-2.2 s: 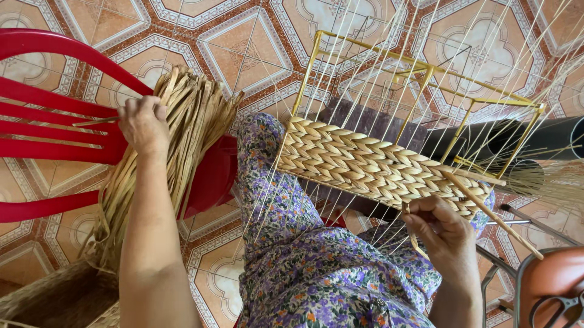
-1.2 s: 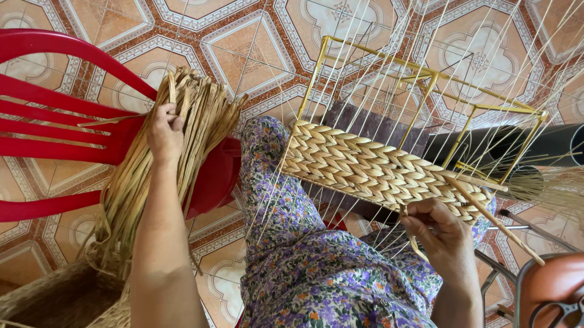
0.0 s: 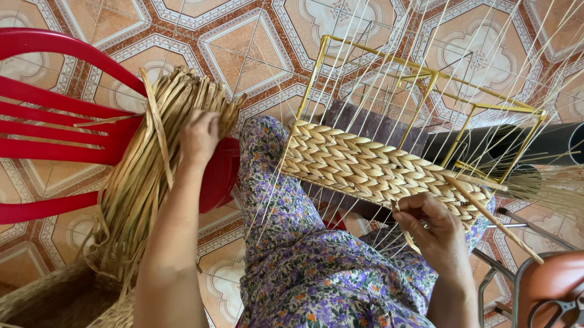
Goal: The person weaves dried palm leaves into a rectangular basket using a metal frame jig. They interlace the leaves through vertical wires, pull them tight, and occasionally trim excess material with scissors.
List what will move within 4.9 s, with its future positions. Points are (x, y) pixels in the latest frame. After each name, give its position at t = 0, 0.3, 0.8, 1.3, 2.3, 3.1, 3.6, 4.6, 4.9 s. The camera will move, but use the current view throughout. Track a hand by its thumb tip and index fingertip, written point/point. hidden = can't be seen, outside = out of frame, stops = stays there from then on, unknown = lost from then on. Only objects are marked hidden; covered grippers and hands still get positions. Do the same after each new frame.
thin dried palm leaf strip: hidden hidden hidden (200, 147) (503, 207) outside outside outside outside
curled dried palm leaf strip: (408, 238) (409, 239) (405, 237) (405, 235) (474, 254) outside outside (581, 256) outside
left hand: (218, 119)/(219, 115) (219, 115)/(214, 110) (213, 116)/(213, 113) (218, 106)/(213, 104) (519, 187)/(534, 170) (473, 234)/(483, 220) (463, 172)/(462, 166) (462, 165)/(458, 162) (468, 169)/(466, 165)
right hand: (397, 216)/(400, 212) (397, 217)/(401, 213) (395, 215)/(398, 211) (392, 211)/(395, 208) (516, 197)/(537, 166) outside (494, 186)/(499, 180) (478, 192)/(490, 187) (498, 197)/(497, 193)

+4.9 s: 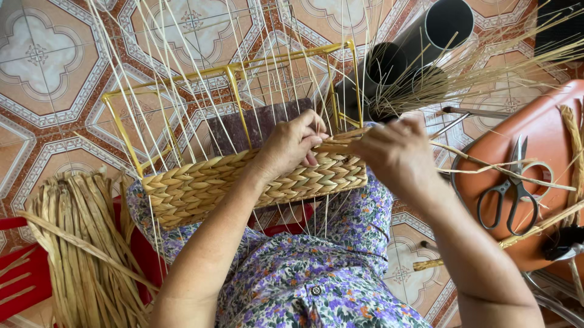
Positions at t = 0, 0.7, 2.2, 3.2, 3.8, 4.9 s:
thin dried palm leaf strip: (474, 161) (455, 170) (415, 107) (361, 136) (368, 153) (371, 157)
curled dried palm leaf strip: (461, 170) (450, 187) (415, 109) hidden hidden (371, 163)
left hand: (322, 136)/(320, 132) (321, 139)/(323, 138) (333, 133)/(339, 132) (350, 127)/(352, 116) (359, 148)/(354, 138) (355, 135)/(348, 117)
right hand: (353, 151)/(352, 146) (355, 117)/(350, 117) (354, 135)/(353, 112) (360, 142)/(362, 135) (365, 123)/(366, 117) (371, 138)/(376, 132)

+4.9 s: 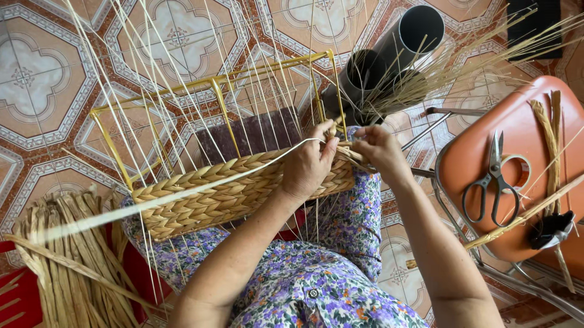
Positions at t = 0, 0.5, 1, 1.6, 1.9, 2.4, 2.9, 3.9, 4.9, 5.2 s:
thin dried palm leaf strip: (356, 157) (352, 154) (357, 149) (357, 153) (334, 121) (339, 131) (333, 120) (337, 127) (315, 153) (256, 203)
curled dried palm leaf strip: (356, 163) (355, 165) (357, 160) (357, 161) hidden hidden hidden hidden (310, 154) (255, 201)
left hand: (337, 137)/(329, 120) (333, 137)/(326, 149) (340, 132)/(333, 130) (349, 129)/(348, 125) (339, 127)/(341, 124) (340, 123)/(341, 125) (325, 123)/(328, 123) (335, 120)/(327, 121) (306, 181)/(316, 176) (214, 248)/(230, 251)
right hand: (355, 139)/(360, 133) (346, 134)/(339, 144) (370, 126)/(369, 127) (351, 139)/(363, 125) (351, 138)/(350, 131) (347, 137)/(344, 130) (345, 132)/(344, 125) (348, 141)/(341, 137) (343, 129)/(337, 117) (343, 126)/(337, 114)

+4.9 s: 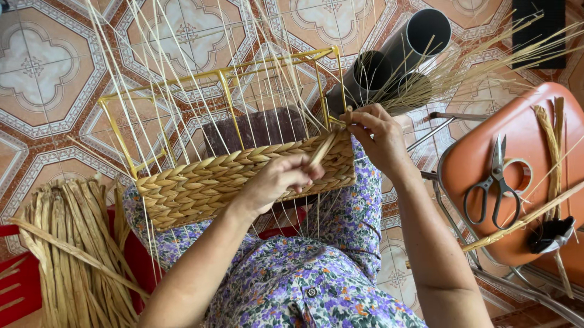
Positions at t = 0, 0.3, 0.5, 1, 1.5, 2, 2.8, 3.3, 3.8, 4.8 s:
long dried palm leaf strip: (82, 257) (82, 257) (82, 257) (82, 257) (82, 257) (82, 257) (73, 284) (41, 210) (172, 192) (187, 186)
thin dried palm leaf strip: (321, 152) (263, 197) (314, 196) (332, 215) (338, 216) (289, 259) (281, 227) stops
curled dried palm leaf strip: (318, 152) (263, 194) (308, 196) (308, 215) (308, 215) (301, 247) (277, 227) stops
left hand: (312, 179)/(321, 175) (220, 237)/(234, 242) (294, 241)/(302, 243) (341, 113)/(338, 119) (323, 136)/(316, 135) (310, 187)/(312, 160) (71, 246)/(64, 262) (96, 205)/(90, 195) (291, 185)/(291, 164) (336, 140)/(333, 138)
right hand: (350, 130)/(345, 118) (350, 127)/(345, 115) (337, 125)/(336, 118) (347, 121)/(345, 117) (335, 127)/(337, 121) (361, 117)/(358, 101) (373, 144)/(368, 141) (319, 158)/(315, 146) (304, 175)/(297, 172) (352, 145)/(354, 142)

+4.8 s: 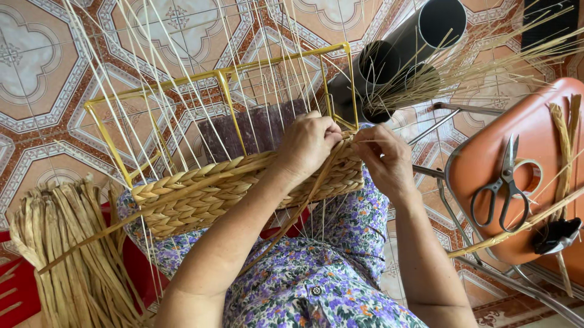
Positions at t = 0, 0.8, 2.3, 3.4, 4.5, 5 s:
long dried palm leaf strip: (187, 191) (172, 202) (198, 232) (201, 182) (165, 117) (154, 181)
thin dried palm leaf strip: (292, 219) (294, 131) (313, 134) hidden (285, 183) (268, 135)
curled dried palm leaf strip: (288, 219) (294, 133) hidden hidden (274, 184) (255, 137)
left hand: (340, 137)/(336, 136) (294, 138)/(296, 137) (309, 140)/(298, 135) (300, 129)/(305, 124) (287, 151)/(276, 130) (293, 153)/(290, 151)
right hand: (357, 143)/(358, 140) (331, 137)/(326, 125) (327, 126)/(331, 119) (318, 139)/(313, 125) (315, 136)/(316, 128) (315, 133)/(311, 122)

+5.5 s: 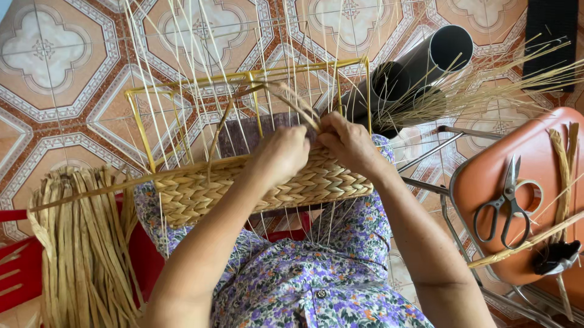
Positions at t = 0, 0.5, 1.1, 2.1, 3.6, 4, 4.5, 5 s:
long dried palm leaf strip: (173, 174) (194, 242) (209, 199) (184, 74) (175, 219) (234, 225) (222, 249) (225, 143)
thin dried palm leaf strip: (269, 87) (251, 93) hidden (263, 226) (263, 99) (243, 104) (217, 110) (199, 95)
curled dried palm leaf strip: (255, 89) hidden hidden (266, 191) hidden hidden hidden hidden
left hand: (310, 141)/(307, 147) (302, 132)/(291, 96) (296, 160)/(302, 144) (243, 105)/(243, 54) (290, 127)/(293, 126) (273, 151)/(269, 114) (280, 182)/(267, 140) (199, 138)/(195, 143)
right hand: (322, 136)/(323, 130) (320, 137)/(311, 130) (325, 131)/(324, 123) (308, 140)/(308, 141) (302, 142)/(305, 135) (296, 144)/(294, 133) (295, 138)/(298, 133) (276, 148)/(275, 144)

